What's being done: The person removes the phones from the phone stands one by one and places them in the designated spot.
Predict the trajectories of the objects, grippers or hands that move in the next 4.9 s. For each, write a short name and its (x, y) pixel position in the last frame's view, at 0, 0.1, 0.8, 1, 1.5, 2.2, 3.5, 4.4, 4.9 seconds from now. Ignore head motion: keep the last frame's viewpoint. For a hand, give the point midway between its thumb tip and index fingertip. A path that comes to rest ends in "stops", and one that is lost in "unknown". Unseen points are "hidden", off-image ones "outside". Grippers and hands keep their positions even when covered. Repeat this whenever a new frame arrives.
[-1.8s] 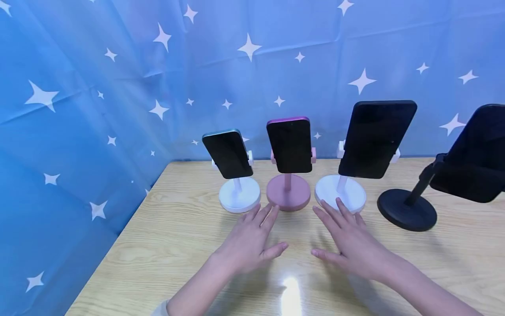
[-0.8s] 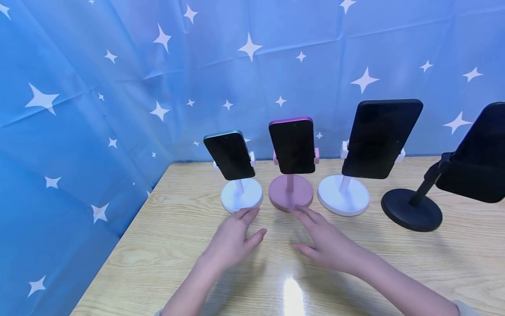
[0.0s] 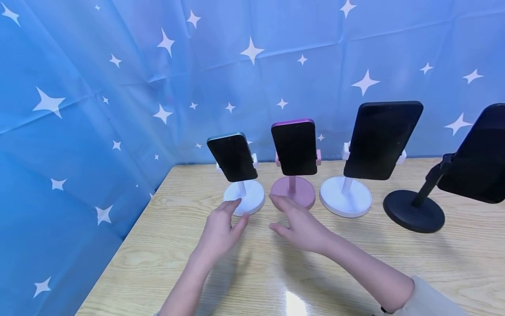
phone with light blue edges: (233, 157) (233, 157) (233, 157) (233, 157) (233, 157) (232, 158) (233, 166) (236, 177) (262, 190)
white phone stand: (242, 189) (242, 189) (242, 189) (242, 189) (242, 189) (242, 189) (242, 192) (248, 205) (269, 221)
left hand: (251, 208) (248, 206) (224, 181) (221, 174) (224, 167) (226, 166) (228, 171) (231, 184) (254, 199)
right hand: (277, 210) (275, 206) (264, 181) (263, 175) (260, 167) (260, 161) (257, 173) (264, 183) (291, 195)

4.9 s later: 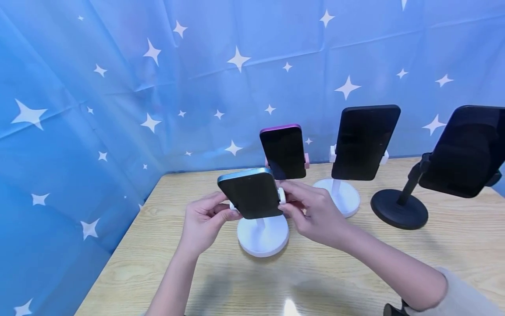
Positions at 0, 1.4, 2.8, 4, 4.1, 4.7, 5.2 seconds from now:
phone with light blue edges: (252, 194) (322, 224) (324, 225) (321, 224) (321, 222) (319, 222) (317, 221)
white phone stand: (261, 225) (303, 248) (303, 250) (297, 250) stops
left hand: (245, 204) (301, 232) (318, 224) (314, 225) stops
right hand: (281, 198) (351, 233) (307, 235) (300, 209) (300, 210) (298, 212) (297, 217)

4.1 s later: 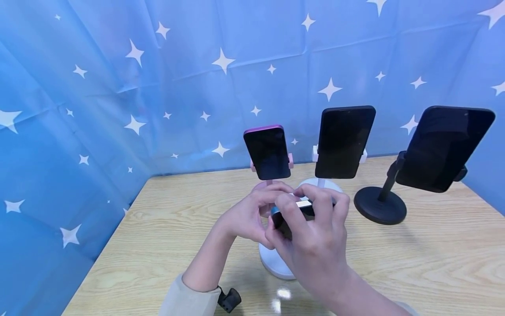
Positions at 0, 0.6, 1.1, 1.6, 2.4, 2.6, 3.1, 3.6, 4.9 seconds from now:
phone with light blue edges: (302, 219) (301, 219) (301, 219) (302, 218) (301, 218) (301, 218) (300, 218) (301, 221) (306, 230)
right hand: (282, 208) (281, 210) (282, 216) (282, 210) (282, 208) (282, 214) (282, 209) (285, 208) (296, 226)

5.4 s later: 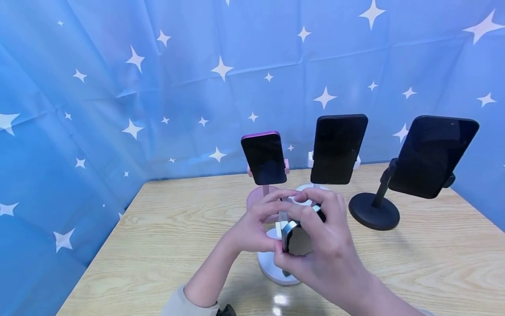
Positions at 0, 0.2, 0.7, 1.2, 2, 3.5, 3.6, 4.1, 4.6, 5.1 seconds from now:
phone with light blue edges: (301, 239) (302, 242) (329, 258) (359, 259) (338, 271) (331, 274) stops
white phone stand: (279, 247) (279, 246) (285, 245) (282, 241) (226, 220) (216, 197) stops
left hand: (302, 229) (299, 230) (307, 222) (290, 215) (228, 186) (220, 168) stops

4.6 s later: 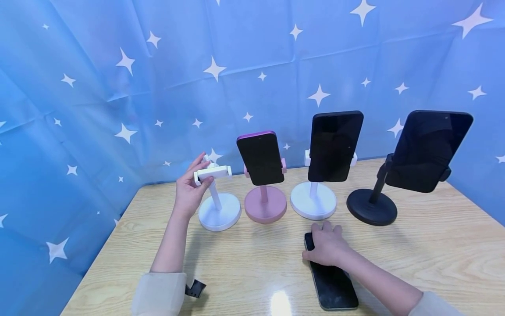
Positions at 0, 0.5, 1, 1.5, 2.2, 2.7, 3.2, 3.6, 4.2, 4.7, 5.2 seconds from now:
phone with magenta edges: (261, 158) (261, 158) (261, 158) (261, 158) (261, 158) (261, 158) (261, 158) (260, 158) (262, 162) (260, 171) (266, 184)
pink phone stand: (264, 194) (264, 194) (264, 194) (264, 194) (264, 194) (264, 194) (265, 194) (265, 194) (265, 195) (266, 204) (269, 221)
left hand: (217, 170) (216, 171) (214, 173) (215, 180) (250, 194) (254, 180) (252, 169) (255, 164) (256, 167) (256, 178) (259, 195)
right hand: (315, 245) (314, 244) (314, 244) (313, 244) (303, 229) (290, 180) (289, 165) (288, 162) (287, 168) (288, 179) (295, 192)

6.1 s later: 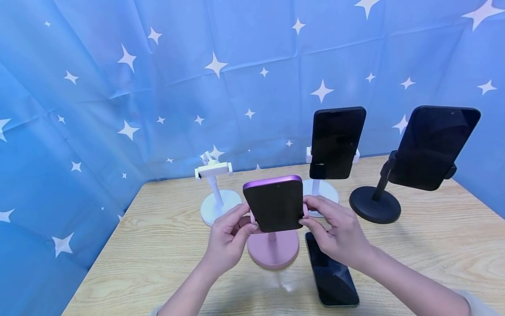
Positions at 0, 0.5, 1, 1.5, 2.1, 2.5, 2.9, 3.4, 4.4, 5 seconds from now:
phone with magenta edges: (275, 205) (275, 207) (275, 206) (271, 206) (270, 204) (269, 204) (273, 202) (273, 206) hidden (336, 229)
left hand: (265, 215) (266, 216) (263, 205) (277, 204) (277, 206) (274, 210) (273, 214) (276, 213) (277, 204) (278, 195)
right hand: (306, 212) (306, 214) (296, 201) (246, 193) (259, 190) (257, 190) (260, 192) (258, 197) unknown

